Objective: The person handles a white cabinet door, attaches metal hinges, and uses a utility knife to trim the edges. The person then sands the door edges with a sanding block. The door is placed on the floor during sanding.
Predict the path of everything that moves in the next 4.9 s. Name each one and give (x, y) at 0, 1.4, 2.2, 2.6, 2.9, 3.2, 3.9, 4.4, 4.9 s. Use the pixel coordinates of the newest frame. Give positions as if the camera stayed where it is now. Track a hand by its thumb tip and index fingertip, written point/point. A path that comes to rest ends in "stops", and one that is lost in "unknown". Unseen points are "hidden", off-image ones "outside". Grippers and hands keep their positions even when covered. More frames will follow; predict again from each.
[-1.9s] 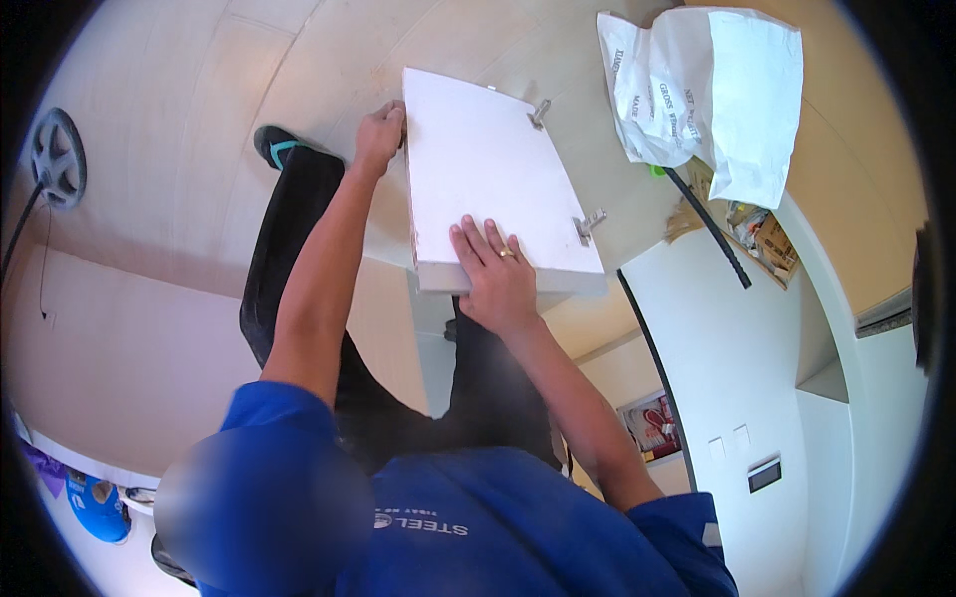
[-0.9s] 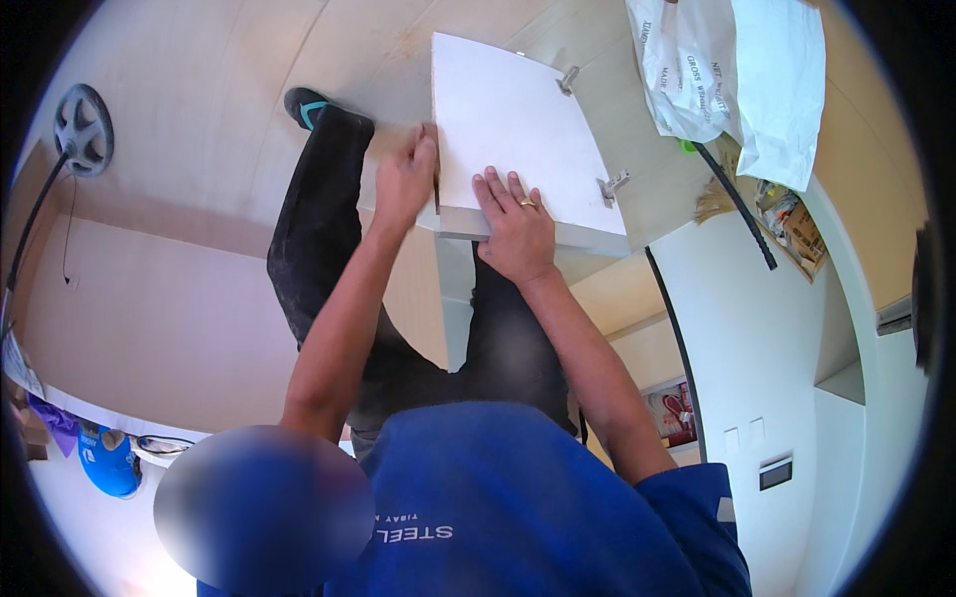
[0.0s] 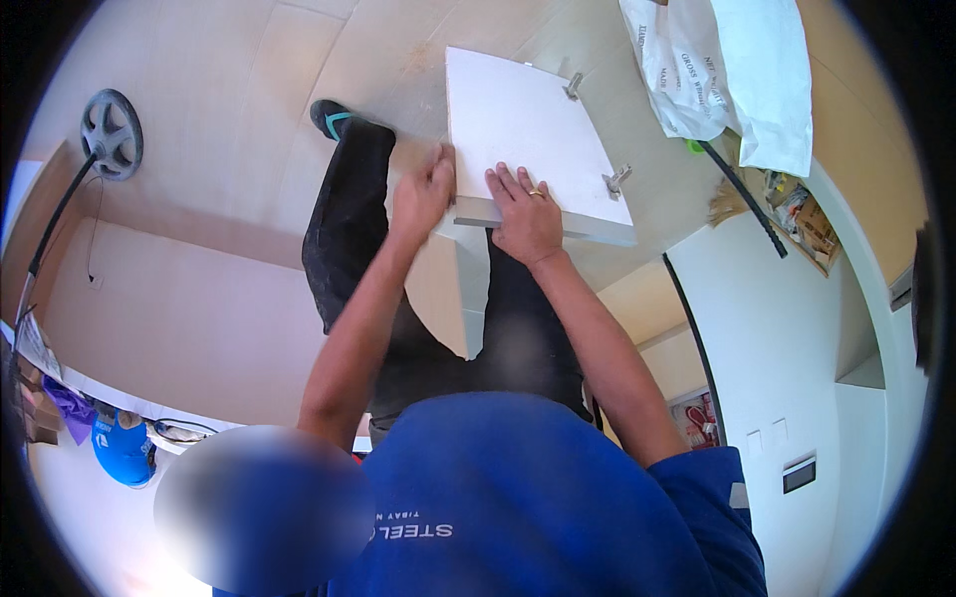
brown sanding block: (447, 175) (452, 185) (455, 156) (457, 161) (442, 95) (458, 166) (458, 158) (454, 171) (417, 145)
left hand: (445, 160)/(441, 154) (448, 172)/(446, 164) (449, 136)/(447, 133) (452, 142)/(450, 138) (440, 80)/(446, 87) (449, 150)/(443, 138) (450, 130)/(445, 127) (448, 157)/(441, 142) (412, 126)/(423, 129)

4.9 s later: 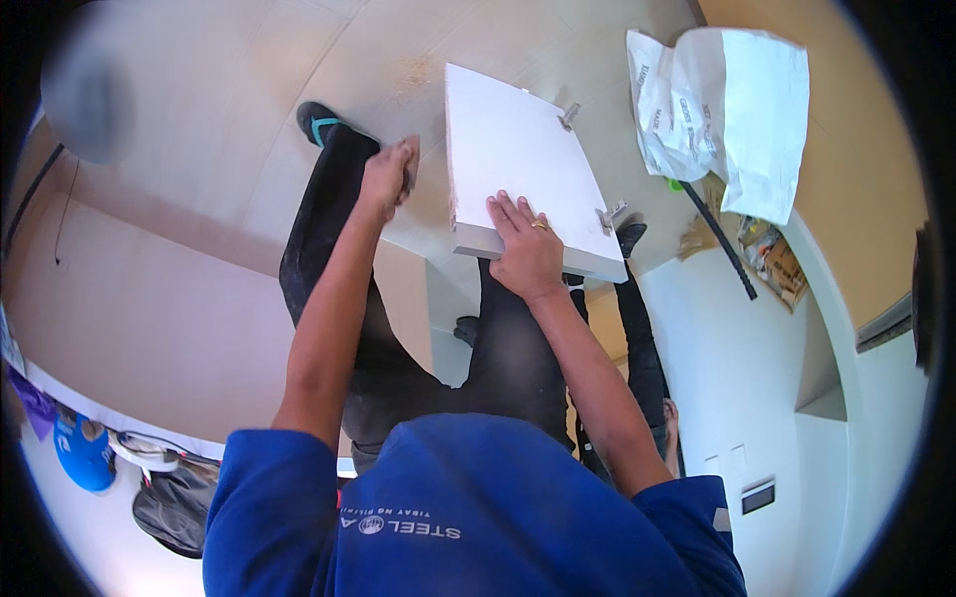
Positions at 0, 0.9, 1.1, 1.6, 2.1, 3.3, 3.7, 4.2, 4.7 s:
white cabinet door with hinges: (523, 164) (544, 96) (539, 98) (533, 106) (556, 160) (378, 312) (594, 473) outside (724, 574)
brown sanding block: (409, 164) (403, 239) (396, 240) (385, 241) (360, 254) hidden hidden hidden hidden
left hand: (408, 144)/(417, 148) (393, 228)/(402, 212) (389, 229)/(395, 215) (379, 237)/(392, 229) (355, 230)/(368, 239) unknown
right hand: (502, 251)/(493, 197) (589, 92)/(580, 61) (572, 99)/(566, 64) (563, 125)/(542, 98) (500, 172)/(497, 157) outside outside unknown

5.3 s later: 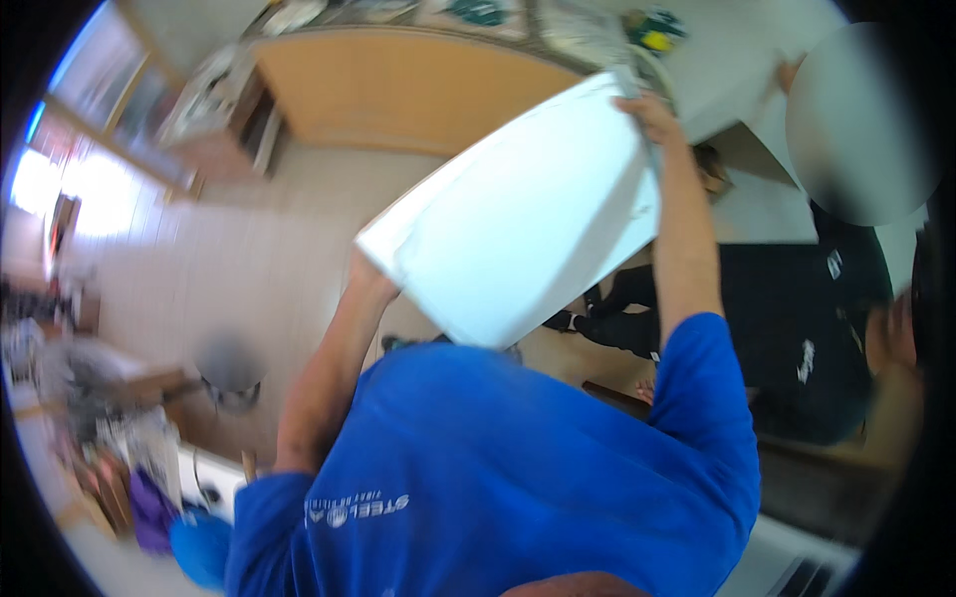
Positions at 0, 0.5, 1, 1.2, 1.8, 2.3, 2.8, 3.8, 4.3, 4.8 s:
white cabinet door with hinges: (520, 216) (522, 226) (522, 234) (524, 231) (522, 224) (500, 166) (419, 179) (420, 248) (438, 266) (457, 272)
brown sanding block: hidden (335, 267) (371, 294) (387, 286) (412, 263) (512, 136) (465, 103) (400, 321) (454, 359) (457, 355)
left hand: (379, 221)/(402, 205) (318, 281)/(350, 249) (368, 328)/(381, 277) (389, 319)/(399, 273) (422, 301)/(418, 276) (509, 185)/(498, 130) (471, 140)/(431, 107) (409, 323)/(415, 332) (450, 353)/(450, 354) (452, 348)/(455, 348)
right hand: (609, 100)/(609, 95) (611, 114)/(610, 102) (616, 123)/(617, 116) (618, 123)/(619, 115) (630, 127)/(631, 122) (598, 137)/(593, 127) (370, 269)/(404, 183) (442, 245)/(425, 228) (468, 258)/(448, 252) (487, 261)/(466, 262)

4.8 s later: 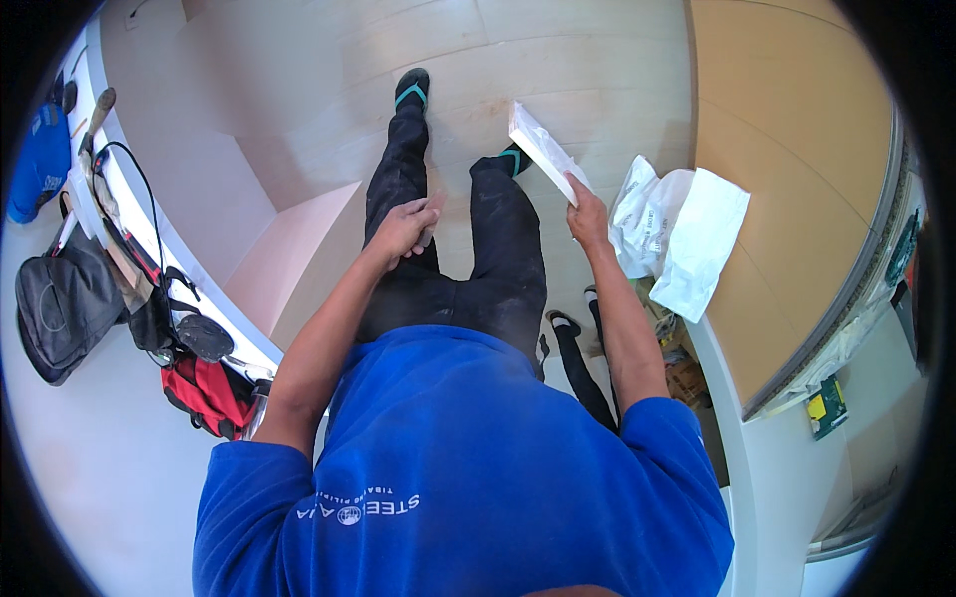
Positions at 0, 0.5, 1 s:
brown sanding block: (430, 218) (445, 215) (454, 206)
left hand: (436, 211)/(440, 206) (451, 209)/(451, 204) (462, 199)/(455, 187)
right hand: (576, 201)/(567, 172) (581, 218)/(580, 188) (551, 190)/(555, 158)

